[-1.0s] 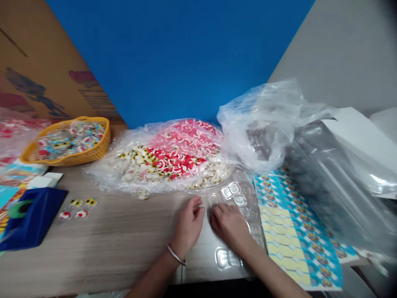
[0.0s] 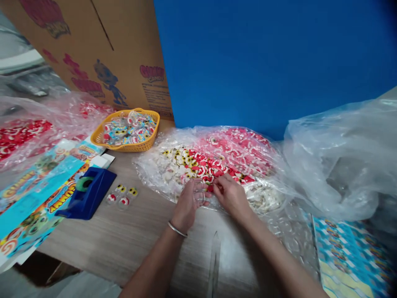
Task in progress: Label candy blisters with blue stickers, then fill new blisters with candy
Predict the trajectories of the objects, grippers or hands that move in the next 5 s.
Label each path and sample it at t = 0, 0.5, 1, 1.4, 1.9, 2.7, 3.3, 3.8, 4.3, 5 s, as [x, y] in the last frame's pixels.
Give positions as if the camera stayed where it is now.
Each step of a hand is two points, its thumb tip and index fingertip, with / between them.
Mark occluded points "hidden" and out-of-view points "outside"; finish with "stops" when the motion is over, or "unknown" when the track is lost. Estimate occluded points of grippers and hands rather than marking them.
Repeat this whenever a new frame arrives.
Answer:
clear plastic candy blister: [199, 195] [199, 202] [194, 205] [191, 206] [191, 202] stops
left hand: [194, 178]/[202, 181] [198, 190]/[199, 187] [192, 192]/[194, 190] [189, 190]/[194, 190] [194, 193]/[194, 190] [195, 194]/[195, 191] [191, 191]/[194, 189] stops
right hand: [215, 184]/[214, 186] [210, 185]/[209, 183] [199, 182]/[198, 184] [193, 195]/[190, 195] [200, 181]/[197, 181] [198, 195]/[195, 197] [204, 170]/[205, 169] [200, 205]/[197, 209] [197, 199]/[197, 199] [196, 180]/[195, 181]

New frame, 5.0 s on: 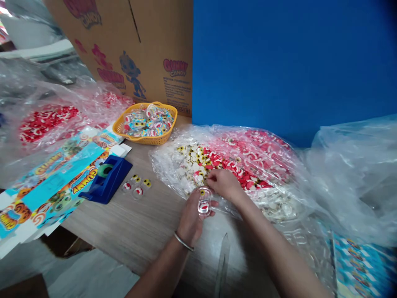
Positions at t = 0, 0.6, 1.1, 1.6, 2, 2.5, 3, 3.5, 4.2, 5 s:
clear plastic candy blister: [204, 201] [205, 203] [204, 206] [192, 210] [158, 210] [150, 198] [151, 191] stops
left hand: [202, 189]/[207, 189] [204, 191]/[206, 189] [205, 191]/[207, 190] [189, 201]/[192, 196] [157, 203]/[162, 203] [147, 208]/[142, 197] [150, 202]/[150, 196] [201, 227]/[197, 214] [283, 274]/[281, 248] [202, 190]/[201, 188]
right hand: [209, 178]/[208, 180] [211, 198]/[208, 197] [210, 197]/[207, 195] [200, 216]/[196, 216] [165, 215]/[163, 213] [159, 201]/[157, 198] [191, 251]/[191, 251] outside [304, 237]/[297, 233] [213, 185]/[212, 187]

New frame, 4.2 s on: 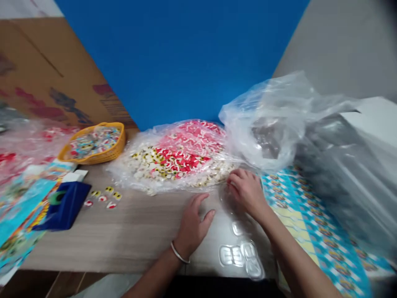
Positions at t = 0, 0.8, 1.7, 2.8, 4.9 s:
clear plastic candy blister: hidden [161, 193] [164, 191] [165, 191] [154, 205]
left hand: [213, 213]/[211, 197] [150, 181]/[155, 181] [154, 178]/[158, 181] [155, 181]/[160, 181] [143, 201]/[146, 198]
right hand: [229, 184]/[226, 184] [166, 176]/[167, 178] [166, 174]/[166, 176] [163, 184]/[163, 188] [159, 207]/[156, 206]

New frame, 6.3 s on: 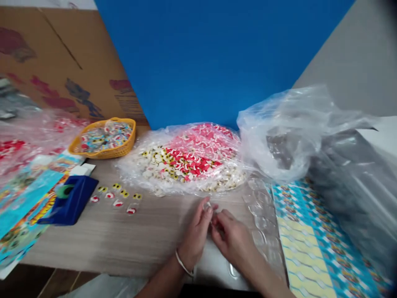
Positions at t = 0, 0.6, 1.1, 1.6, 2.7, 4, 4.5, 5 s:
clear plastic candy blister: [210, 210] [179, 199] [181, 198] [181, 196] [180, 193] [105, 226] [99, 225] [92, 225]
left hand: [209, 209]/[210, 199] [166, 180]/[175, 179] [166, 180]/[177, 182] [169, 178]/[175, 180] [165, 180]/[175, 182] [81, 224]/[87, 226] unknown
right hand: [216, 226]/[214, 226] [181, 174]/[179, 174] [176, 182]/[175, 187] [177, 171]/[177, 174] [175, 195]/[172, 200] [131, 226]/[135, 228] [168, 233]/[170, 238] [258, 215]/[256, 215]

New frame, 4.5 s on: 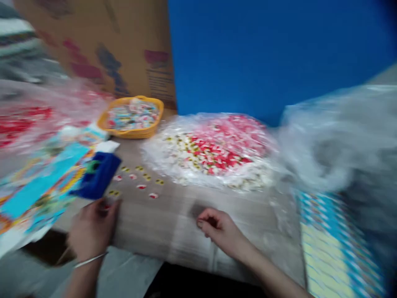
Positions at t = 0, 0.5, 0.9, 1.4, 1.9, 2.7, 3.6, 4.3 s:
clear plastic candy blister: [119, 202] [114, 201] [110, 200] stops
clear plastic candy blister: hidden hidden [240, 205] [194, 176] [192, 182] [199, 180] [197, 180] [196, 179]
right hand: [199, 224]/[201, 229] [289, 220]/[286, 219] [245, 224]/[240, 223] [203, 160]/[195, 157] [205, 166]/[197, 162] [203, 176]/[194, 173] [202, 181]/[194, 173] [213, 161]/[211, 160]

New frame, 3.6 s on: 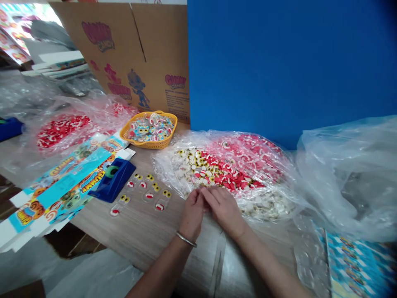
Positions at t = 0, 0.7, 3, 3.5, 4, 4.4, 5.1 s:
clear plastic candy blister: [202, 199] [202, 197] [133, 210] stops
clear plastic candy blister: hidden hidden [278, 275] [213, 224] [200, 202] [199, 202] [204, 206]
left hand: [206, 191]/[207, 191] [199, 187]/[200, 187] [273, 271]/[270, 260] [214, 210]/[218, 211] [202, 193]/[201, 192] [199, 189]/[202, 190] [202, 192]/[208, 194]
right hand: [207, 201]/[200, 191] [222, 181]/[219, 179] [288, 280]/[281, 276] [233, 203]/[228, 205] [216, 184]/[213, 182] [208, 181]/[205, 182] [207, 194]/[206, 197]

